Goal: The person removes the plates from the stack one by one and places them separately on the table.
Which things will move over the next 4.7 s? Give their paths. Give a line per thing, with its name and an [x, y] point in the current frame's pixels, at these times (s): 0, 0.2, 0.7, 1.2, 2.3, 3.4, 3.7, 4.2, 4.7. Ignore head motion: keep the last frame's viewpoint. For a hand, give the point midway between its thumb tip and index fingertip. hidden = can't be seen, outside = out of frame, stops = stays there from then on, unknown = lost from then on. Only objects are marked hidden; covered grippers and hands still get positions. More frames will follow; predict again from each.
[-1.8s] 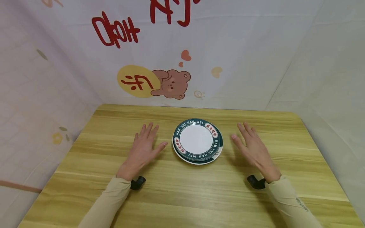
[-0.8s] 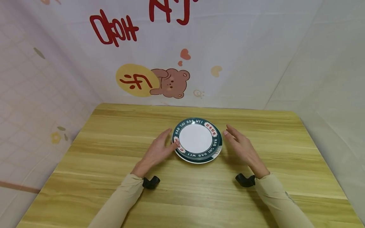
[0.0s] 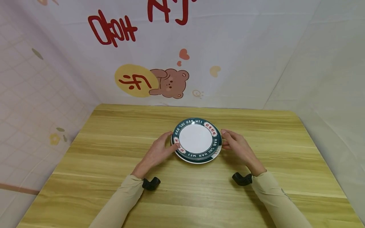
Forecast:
green-rimmed white plate: [196, 138] [196, 138] [197, 138] [199, 138] [199, 138] [206, 137] [212, 136] [220, 134] [229, 134]
right hand: [223, 131] [223, 131] [223, 132] [222, 132] [220, 135] [228, 134] [235, 133] [244, 132] [252, 131]

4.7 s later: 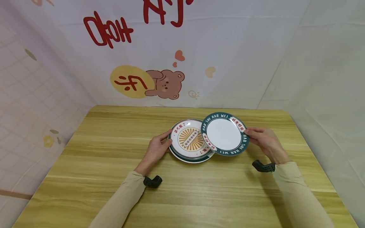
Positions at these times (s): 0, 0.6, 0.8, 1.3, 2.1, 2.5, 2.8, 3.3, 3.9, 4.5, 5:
green-rimmed white plate: [224, 134] [237, 134] [242, 135] [253, 136] [265, 137] [268, 138] stops
right hand: [247, 130] [259, 130] [263, 131] [274, 131] [286, 131] [289, 132] [290, 134] [290, 135] [286, 135] [291, 133] [286, 133]

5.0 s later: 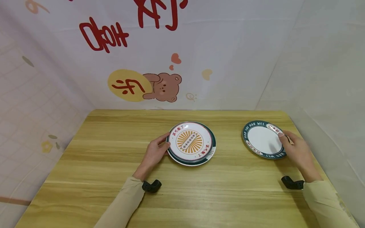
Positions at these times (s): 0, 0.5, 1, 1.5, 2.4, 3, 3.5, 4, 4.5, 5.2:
right hand: [284, 133] [268, 133] [246, 136] [230, 135] [215, 134] [213, 134] stops

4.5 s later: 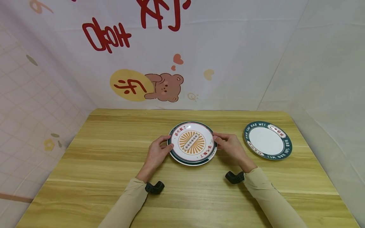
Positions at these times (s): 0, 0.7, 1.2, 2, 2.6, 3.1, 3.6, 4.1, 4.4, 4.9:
white plate with orange sunburst: [192, 142] [192, 142] [192, 142] [193, 142] [195, 143] [196, 143] [195, 144] [197, 144] [198, 144] [207, 147]
right hand: [214, 136] [213, 137] [213, 138] [214, 139] [216, 138] [217, 139] [216, 139] [218, 139] [221, 140] [230, 142]

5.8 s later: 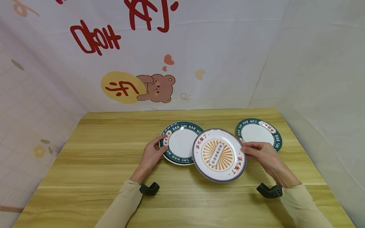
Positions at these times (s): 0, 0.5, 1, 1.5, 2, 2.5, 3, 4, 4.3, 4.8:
white plate with orange sunburst: [218, 155] [228, 161] [238, 167] [247, 173] [257, 179] [265, 181] [271, 183] [278, 186] stops
right hand: [242, 147] [252, 153] [262, 158] [271, 162] [279, 165] [288, 168] [293, 170] [299, 171] stops

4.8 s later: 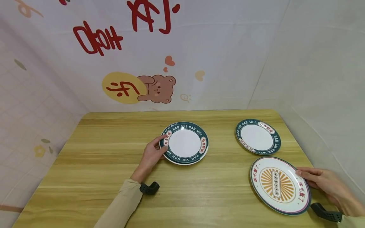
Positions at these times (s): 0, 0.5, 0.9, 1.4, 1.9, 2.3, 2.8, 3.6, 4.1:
right hand: [296, 171] [296, 169] [302, 162] [294, 152] [268, 145] [245, 141] [226, 138] [212, 134] [208, 134]

